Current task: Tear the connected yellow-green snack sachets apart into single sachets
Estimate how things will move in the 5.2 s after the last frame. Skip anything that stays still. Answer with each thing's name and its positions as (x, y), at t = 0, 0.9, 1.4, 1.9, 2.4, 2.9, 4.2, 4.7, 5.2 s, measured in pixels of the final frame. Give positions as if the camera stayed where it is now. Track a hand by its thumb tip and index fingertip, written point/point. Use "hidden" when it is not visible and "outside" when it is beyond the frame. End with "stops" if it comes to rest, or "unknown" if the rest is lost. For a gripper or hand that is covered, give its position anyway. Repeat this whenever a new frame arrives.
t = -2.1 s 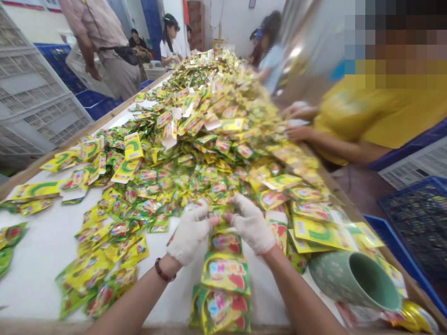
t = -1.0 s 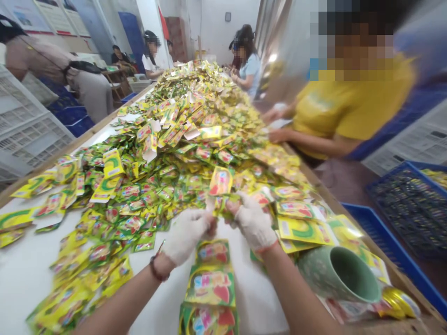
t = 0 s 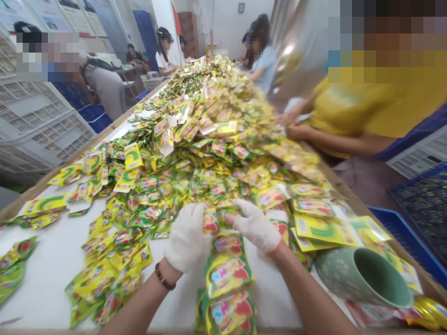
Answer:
small yellow-green snack box: (210, 221) (215, 230) (216, 227) (217, 229) (219, 223) (215, 226) (219, 235) stops
left hand: (210, 224)/(205, 211) (211, 231)/(213, 215) (215, 233)/(215, 218) (214, 235)/(216, 219) (218, 233)/(219, 212) (214, 225)/(210, 207) (213, 226)/(217, 224) (215, 232)/(213, 219) (226, 232)/(222, 224)
right hand: (223, 213)/(223, 208) (230, 220)/(228, 222) (230, 219)/(225, 223) (229, 222)/(222, 222) (218, 233)/(228, 239) (220, 215)/(223, 206) (226, 231)/(218, 224) (226, 230)/(217, 225) (237, 239)/(239, 222)

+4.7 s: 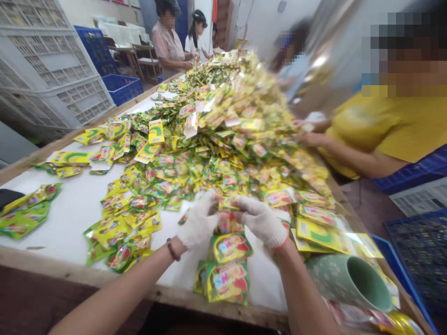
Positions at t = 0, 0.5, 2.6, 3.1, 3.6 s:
left hand: (225, 213)/(225, 202) (236, 215)/(232, 208) unknown
right hand: (236, 213)/(227, 207) (246, 222)/(249, 209) unknown

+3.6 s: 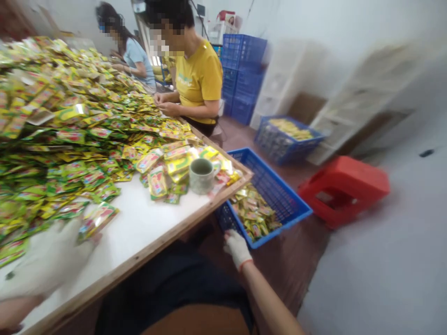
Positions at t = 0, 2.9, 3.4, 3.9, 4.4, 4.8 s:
bunch of yellow-green sachets: hidden (73, 211) (108, 210) (133, 208) (96, 235) (99, 244)
left hand: (98, 228)/(97, 213) outside (25, 295)/(47, 265) (119, 229)/(126, 220) (79, 238)/(86, 243) (80, 244)/(97, 246)
right hand: (222, 229)/(220, 231) (68, 215)/(64, 214) (99, 209)/(98, 214) (126, 209)/(134, 199) (98, 233)/(111, 227) (100, 242)/(113, 236)

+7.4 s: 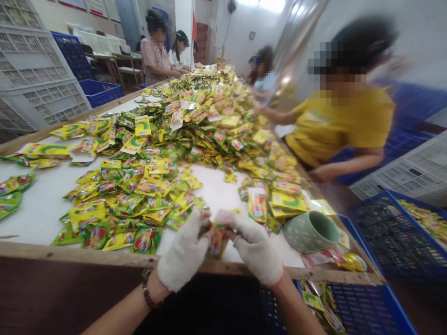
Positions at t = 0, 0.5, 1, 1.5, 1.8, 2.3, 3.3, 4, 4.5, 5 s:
small yellow-green snack box: (217, 238) (216, 240) (215, 243) (216, 246) (218, 242) (236, 246) stops
bunch of yellow-green sachets: hidden hidden hidden hidden hidden (196, 216) (223, 222) (275, 229) (258, 216) (242, 228)
small yellow-green snack box: (258, 204) (258, 204) (258, 204) (258, 204) (258, 204) (258, 204) (258, 204) (262, 193) (229, 226) (221, 230)
left hand: (210, 231)/(212, 218) (212, 225)/(214, 218) (211, 224)/(211, 228) (208, 236)/(211, 244) (207, 233)/(217, 234) (201, 205)/(206, 201) (223, 217)/(213, 212) (267, 205)/(256, 191) (221, 235)/(226, 210) (214, 239)/(223, 221)
right hand: (232, 232)/(226, 232) (226, 228)/(224, 226) (223, 226)/(221, 228) (231, 241)/(218, 240) (231, 237)/(224, 239) (245, 219)/(247, 221) (229, 217)/(231, 220) (281, 227)/(282, 222) (262, 217)/(259, 209) (247, 229)/(238, 214)

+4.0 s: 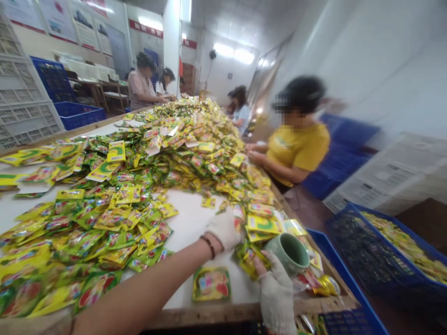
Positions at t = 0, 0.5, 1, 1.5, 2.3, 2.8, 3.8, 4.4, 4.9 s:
bunch of yellow-green sachets: (251, 259) (231, 246) (212, 263) (203, 263) hidden hidden hidden hidden hidden
small yellow-green snack box: (237, 219) (202, 262) (190, 271) (189, 269) (171, 280) (174, 283) (176, 292) (194, 245) (212, 253)
left hand: (243, 231)/(232, 216) (194, 274)/(201, 241) (183, 281)/(195, 255) (183, 276)/(191, 247) (166, 270)/(169, 250) (173, 262)/(177, 248) (160, 294)/(173, 288) (194, 241)/(201, 238) (211, 202)/(206, 202)
right hand: (256, 256)/(259, 250) (233, 248)/(233, 238) (217, 264)/(209, 247) (207, 265)/(204, 254) (193, 267)/(186, 253) (189, 262)/(187, 255) (194, 292)/(176, 302) (223, 245)/(221, 240) (223, 218)/(224, 214)

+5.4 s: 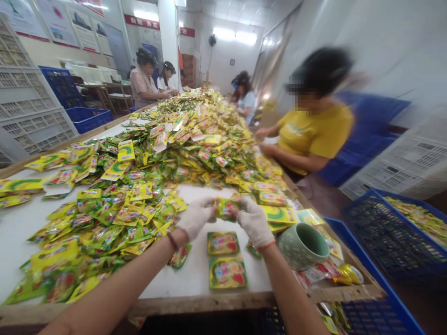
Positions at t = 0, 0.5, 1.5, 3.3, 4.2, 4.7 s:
bunch of yellow-green sachets: (226, 208) (253, 233) (249, 240) hidden hidden hidden
small yellow-green snack box: hidden hidden (219, 242) (188, 268) (186, 278) (187, 280)
left hand: (222, 203)/(220, 203) (242, 223)/(247, 229) (211, 250)/(218, 230) (183, 261)/(186, 244) (187, 256)/(186, 258) (175, 277)/(190, 265)
right hand: (229, 207)/(232, 205) (251, 231)/(249, 224) (250, 236)/(247, 233) (206, 253)/(202, 242) (196, 255)/(194, 259) (207, 276)/(191, 267)

